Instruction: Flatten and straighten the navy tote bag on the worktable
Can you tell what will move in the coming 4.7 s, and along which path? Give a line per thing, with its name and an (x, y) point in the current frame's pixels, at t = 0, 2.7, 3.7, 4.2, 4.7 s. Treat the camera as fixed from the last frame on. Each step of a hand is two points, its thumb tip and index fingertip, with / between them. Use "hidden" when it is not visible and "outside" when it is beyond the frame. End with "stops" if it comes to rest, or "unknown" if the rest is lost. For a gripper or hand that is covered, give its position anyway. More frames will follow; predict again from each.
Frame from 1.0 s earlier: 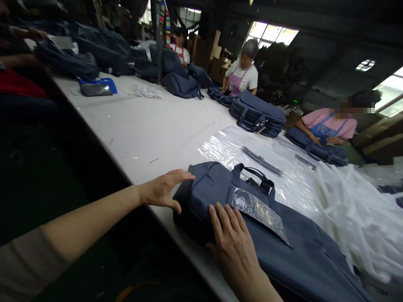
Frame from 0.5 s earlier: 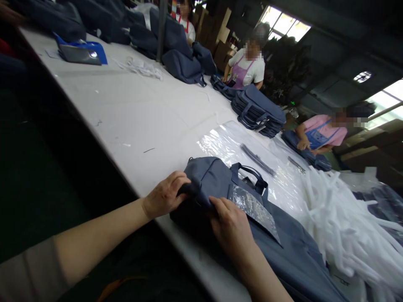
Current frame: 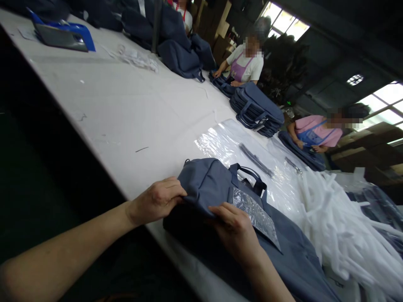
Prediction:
navy tote bag: (249, 237) (228, 257) (209, 235) (227, 227) (198, 238)
left hand: (184, 196)/(188, 201) (141, 197)/(148, 197) unknown
right hand: (211, 217)/(207, 214) outside outside/(274, 292) outside/(285, 298) outside

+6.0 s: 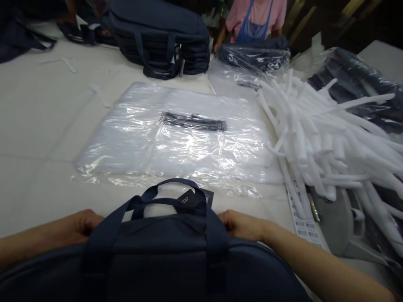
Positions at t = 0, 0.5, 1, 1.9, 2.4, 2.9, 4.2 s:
navy tote bag: (154, 268) (167, 283) (160, 290) outside (135, 290) (155, 287) outside
right hand: (218, 234)/(205, 230) (226, 227)/(214, 265) (252, 250)/(246, 237) (162, 272)/(157, 237) (171, 263)/(160, 241) (216, 250)/(208, 229) outside/(197, 287)

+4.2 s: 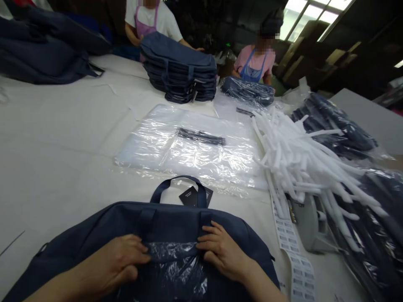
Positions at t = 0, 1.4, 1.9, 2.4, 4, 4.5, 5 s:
navy tote bag: (167, 258) (200, 249) (206, 251) (201, 276) (164, 277) (163, 265) (162, 273)
right hand: (206, 255)/(196, 249) (205, 228)/(193, 229) (222, 255)/(205, 262) (231, 272)/(223, 281) (217, 212)/(216, 204) (195, 255)/(195, 227) (249, 227)/(246, 234)

